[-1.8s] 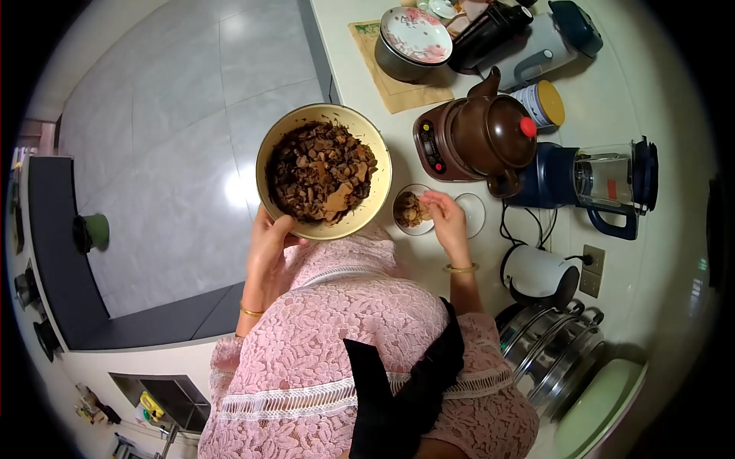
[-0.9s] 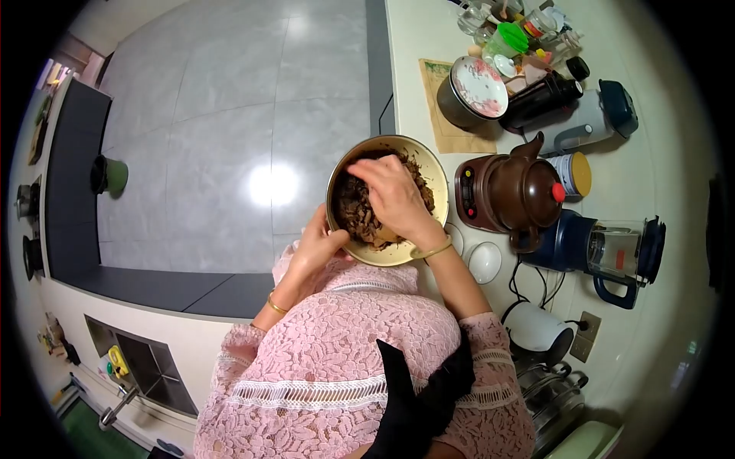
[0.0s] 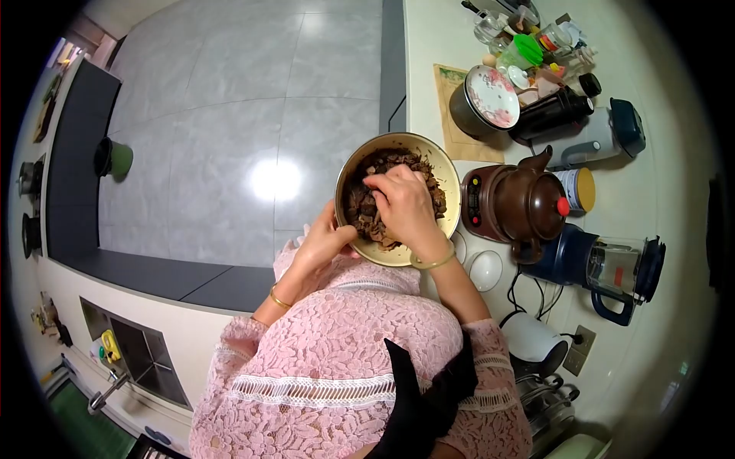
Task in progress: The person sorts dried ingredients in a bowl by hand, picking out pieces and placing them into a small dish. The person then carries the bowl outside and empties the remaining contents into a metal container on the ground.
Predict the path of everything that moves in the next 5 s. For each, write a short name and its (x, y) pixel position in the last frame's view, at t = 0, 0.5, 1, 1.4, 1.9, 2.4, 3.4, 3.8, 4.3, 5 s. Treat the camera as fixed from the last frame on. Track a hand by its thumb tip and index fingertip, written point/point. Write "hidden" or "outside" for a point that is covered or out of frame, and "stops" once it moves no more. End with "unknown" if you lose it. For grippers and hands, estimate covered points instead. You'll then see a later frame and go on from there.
right hand: (378, 192)/(373, 179) (384, 194)/(381, 180) (401, 186)/(396, 174) (397, 187)/(396, 181) (407, 199)/(397, 198) (396, 208)/(396, 203) (397, 202)/(399, 196) (409, 207)/(411, 200) (406, 214)/(397, 204) (398, 214)/(392, 205)

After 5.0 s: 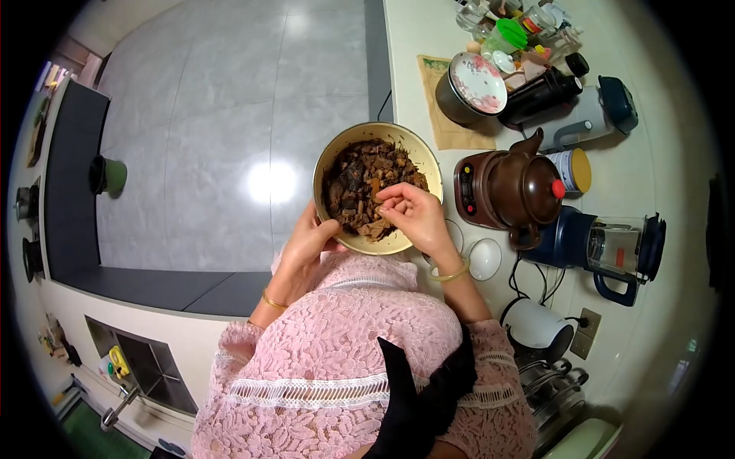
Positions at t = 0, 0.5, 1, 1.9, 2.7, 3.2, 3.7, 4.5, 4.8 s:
yellow metal bowl of dried herbs: (378, 188) (370, 181) (374, 181) (375, 179) (383, 171) (378, 177) (377, 178) (371, 179) (370, 179)
left hand: (339, 225)/(336, 198) (333, 223)/(328, 200) (332, 222)/(329, 199) (333, 218)/(333, 201) (327, 207)/(322, 171) (338, 216)/(336, 202) (337, 218)/(336, 204) (334, 221)/(332, 204) (332, 219)/(330, 201)
right hand: (386, 207)/(380, 198) (433, 195)/(440, 187) (432, 199)/(430, 212) (431, 198)/(432, 211) (436, 195)/(432, 207) (438, 191)/(436, 199) (435, 193)/(432, 198) (436, 190)/(444, 177) (405, 218)/(390, 208)

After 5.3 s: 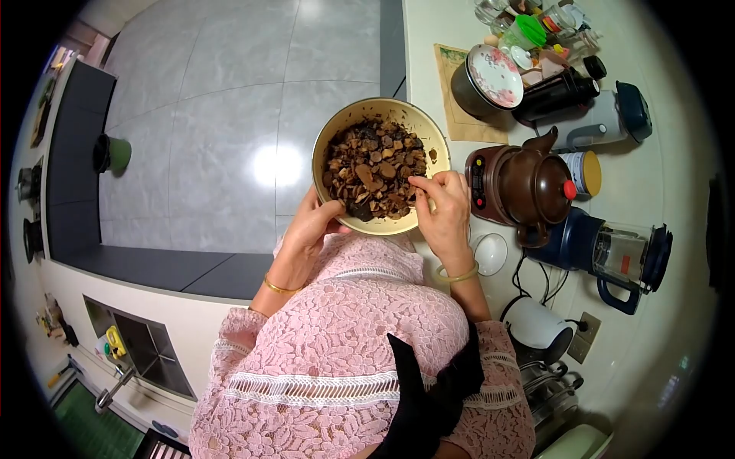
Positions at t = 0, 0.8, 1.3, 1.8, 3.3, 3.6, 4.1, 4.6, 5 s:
right hand: (423, 193)/(417, 182) (425, 193)/(430, 185) (424, 195)/(427, 190) (416, 191)/(421, 189) (466, 215)/(467, 213) (456, 239)/(456, 238) (458, 223)/(458, 221) (444, 196)/(448, 195) (433, 192)/(428, 201)

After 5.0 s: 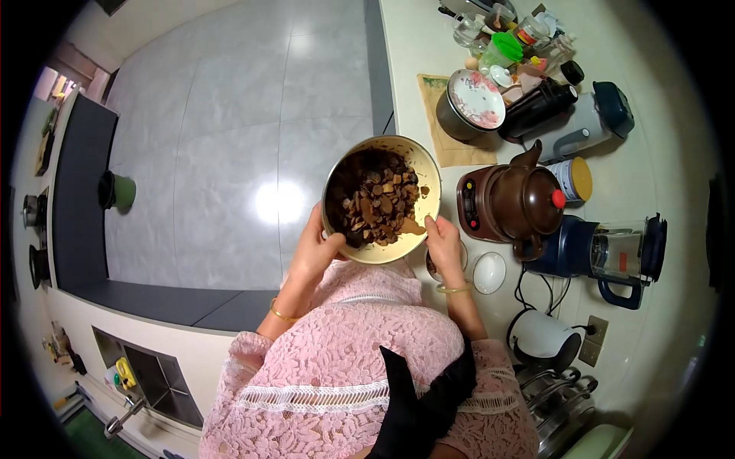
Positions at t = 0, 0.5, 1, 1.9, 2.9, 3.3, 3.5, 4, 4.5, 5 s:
right hand: (426, 218)/(423, 227) (430, 220)/(432, 231) (431, 219)/(435, 232) (428, 219)/(430, 230) (374, 212)/(372, 204) (366, 215)/(366, 208) (372, 216)/(374, 209) (388, 218)/(388, 214) (363, 230)/(365, 219) (371, 224)/(370, 217)

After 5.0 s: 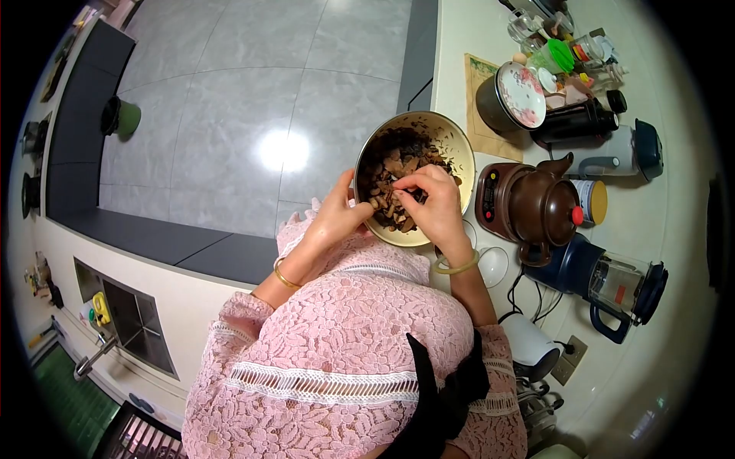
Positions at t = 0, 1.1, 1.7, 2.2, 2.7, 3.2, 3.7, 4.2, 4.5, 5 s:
yellow metal bowl of dried herbs: (415, 179) (409, 175) (403, 170) (406, 173) (414, 177) (414, 178) (405, 168) (403, 163) (409, 167) (410, 170)
left hand: (372, 206)/(363, 170) (368, 204)/(363, 176) (358, 199)/(361, 180) (360, 203)/(359, 182) (364, 207)/(363, 173) (365, 207)/(364, 175) (361, 204)/(362, 178) (357, 203)/(358, 182) (354, 205)/(354, 178) (352, 199)/(353, 150)
right hand: (401, 192)/(401, 185) (437, 194)/(435, 188) (470, 241)/(468, 241) (467, 242)/(465, 243) (466, 182)/(462, 166) (442, 182)/(448, 158) (463, 203)/(476, 190) (454, 198)/(453, 203) (465, 210)/(461, 215) (446, 203)/(442, 212)

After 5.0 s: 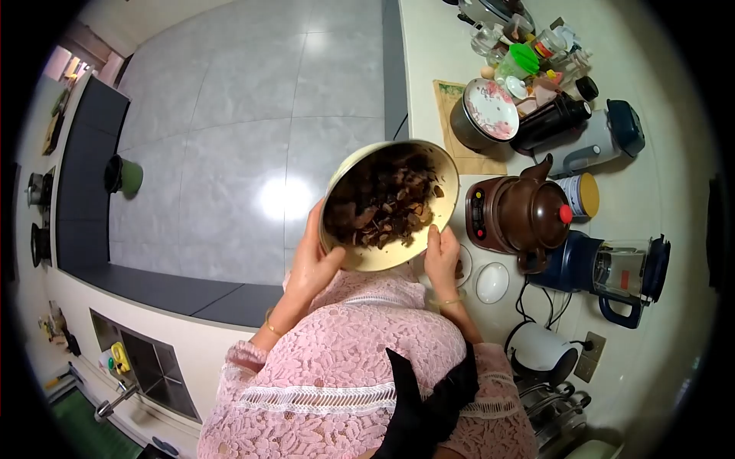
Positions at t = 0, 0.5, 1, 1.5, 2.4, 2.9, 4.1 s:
left hand: (337, 240)/(330, 196) (343, 243)/(338, 218) (344, 244)/(340, 223) (343, 246)/(341, 226) (345, 238)/(343, 221) (344, 239)/(341, 218) (348, 244)/(342, 211)
right hand: (430, 229)/(428, 238) (428, 228)/(427, 236) (430, 226)/(425, 228) (430, 229)/(427, 233) (432, 223)/(431, 229) (433, 224)/(429, 222) (431, 228)/(426, 230)

